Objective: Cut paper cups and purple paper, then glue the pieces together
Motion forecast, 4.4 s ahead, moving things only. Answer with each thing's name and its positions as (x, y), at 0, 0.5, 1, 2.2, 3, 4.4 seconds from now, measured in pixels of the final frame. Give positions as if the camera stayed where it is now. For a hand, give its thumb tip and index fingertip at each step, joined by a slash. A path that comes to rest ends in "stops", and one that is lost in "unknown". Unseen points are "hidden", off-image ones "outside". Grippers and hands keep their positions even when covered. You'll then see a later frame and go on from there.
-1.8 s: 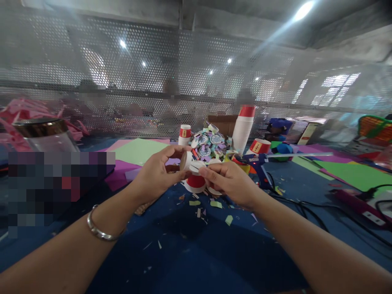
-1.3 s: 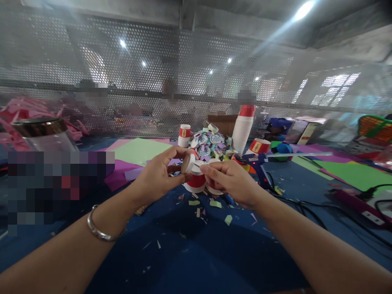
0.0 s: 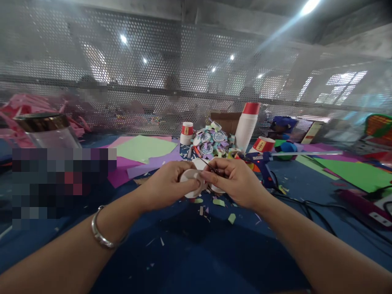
white paper cup base: (192, 183) (198, 186) (193, 171) (193, 171) (189, 164) (199, 164)
left hand: (203, 183)/(199, 186) (211, 184)/(207, 189) (204, 171)/(198, 174) (205, 175)/(201, 179) (201, 169)/(195, 154) (203, 173)/(203, 157)
right hand: (198, 177)/(204, 179) (208, 171)/(211, 177) (206, 170)/(207, 174) (206, 173)/(217, 185) (208, 160)/(211, 171) (207, 161)/(208, 169)

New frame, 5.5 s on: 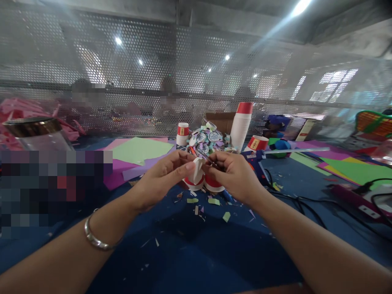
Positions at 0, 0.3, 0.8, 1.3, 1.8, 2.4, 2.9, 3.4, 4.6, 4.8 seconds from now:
white paper cup base: (197, 171) (198, 178) (196, 181) (188, 165) (187, 160) (186, 160) (185, 158) (187, 162) (188, 184) (189, 185)
small craft knife: (210, 163) (213, 164) (210, 165) (202, 161) (196, 167) (195, 168) (196, 165) (198, 164) (207, 166) (206, 165)
left hand: (197, 167)/(197, 164) (199, 178)/(202, 165) (197, 172)/(202, 176) (194, 179)/(192, 155) (191, 172)/(189, 150) (191, 170)/(192, 150) (191, 169)/(190, 150) (193, 171)/(190, 152) (200, 181)/(195, 187) (201, 181)/(196, 188)
right hand: (201, 168)/(205, 171) (201, 170)/(204, 169) (199, 172)/(201, 170) (200, 162)/(202, 170) (193, 172)/(200, 184) (195, 171)/(207, 186) (198, 168)/(208, 184) (198, 167)/(208, 183) (196, 175)/(201, 178) (197, 172)/(201, 178)

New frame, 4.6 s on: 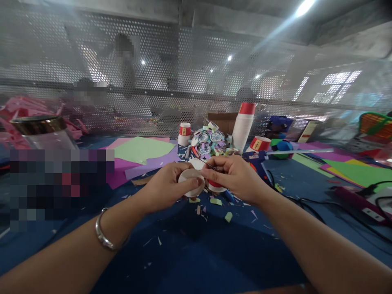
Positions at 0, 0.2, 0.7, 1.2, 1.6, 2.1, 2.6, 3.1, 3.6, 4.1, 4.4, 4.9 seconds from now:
white paper cup base: (191, 183) (192, 184) (193, 186) (189, 172) (191, 171) (190, 175) (191, 174) (191, 173) (182, 165) stops
small craft knife: (209, 166) (209, 165) (209, 161) (202, 163) (202, 165) (202, 169) (201, 166) stops
left hand: (203, 180)/(198, 187) (204, 180)/(199, 187) (206, 182)/(199, 188) (202, 170)/(198, 174) (201, 176)/(200, 177) (204, 176)/(198, 182) (203, 172)/(198, 172) (203, 173)/(197, 170) (190, 167)/(188, 167) (187, 168)/(186, 168) (189, 168)/(187, 170) (192, 166)/(186, 172)
right hand: (199, 174)/(204, 177) (200, 171)/(204, 178) (200, 171)/(206, 176) (201, 172)/(204, 176) (199, 177)/(209, 183) (202, 175)/(212, 185) (206, 160)/(213, 172) (203, 162)/(211, 176) (199, 167)/(208, 178) (199, 169)/(213, 182) stops

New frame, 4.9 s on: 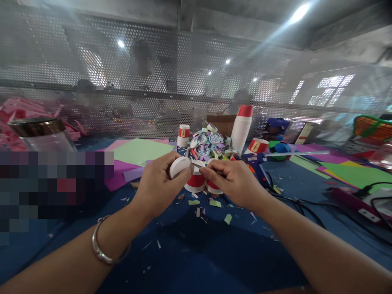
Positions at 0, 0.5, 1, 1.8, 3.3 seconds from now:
white paper cup base: (181, 168) (186, 174) (188, 176) (187, 176) (182, 214)
small craft knife: (198, 167) (199, 166) (200, 167) (206, 166) (220, 157)
red and white paper cup: (195, 180) (195, 180) (195, 180) (195, 180) (195, 172)
red and white paper cup: (213, 187) (213, 187) (213, 187) (213, 187) (215, 172)
left hand: (192, 168)/(186, 174) (199, 168)/(194, 175) (200, 171)/(196, 179) (201, 171)/(198, 176) (192, 180)/(187, 157)
right hand: (200, 170)/(213, 185) (203, 171)/(215, 184) (203, 172)/(217, 183) (203, 169)/(216, 180) (210, 158)/(219, 168)

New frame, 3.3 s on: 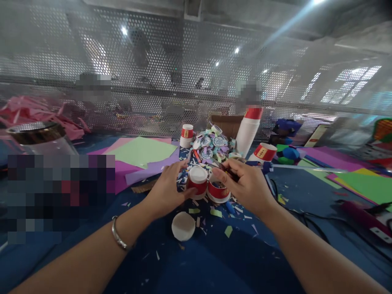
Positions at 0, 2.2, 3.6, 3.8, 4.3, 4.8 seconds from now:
small craft knife: (224, 169) hidden (197, 181) stops
red and white paper cup: (197, 182) (184, 159) (189, 159) stops
red and white paper cup: (218, 188) (263, 152) stops
left hand: (194, 188)/(189, 163) (185, 169)/(179, 154) (191, 173)/(179, 158) (191, 174)/(177, 161) (192, 176)/(178, 163) (192, 178)/(182, 162)

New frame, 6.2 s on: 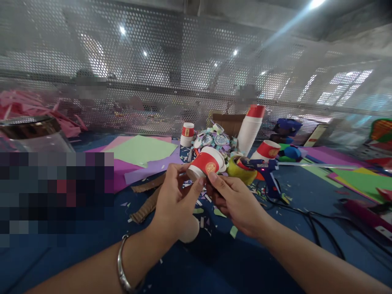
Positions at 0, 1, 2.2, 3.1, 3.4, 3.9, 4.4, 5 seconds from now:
red and white paper cup: (205, 164) (209, 164) (212, 165) (213, 163) (213, 163) (212, 162) (210, 160) (213, 163)
left hand: (205, 178)/(193, 170) (208, 182)/(200, 170) (210, 185)/(199, 168) (207, 175)/(200, 168) (210, 181)/(199, 168) (210, 185)/(199, 166) (204, 173)/(195, 160) (209, 178)/(197, 166)
right hand: (207, 173)/(213, 193) (212, 172)/(217, 197) (210, 178)/(215, 200) (213, 178)/(218, 201) (214, 178)/(220, 204) (215, 179)/(220, 204) (211, 178)/(217, 202) (212, 179)/(216, 202)

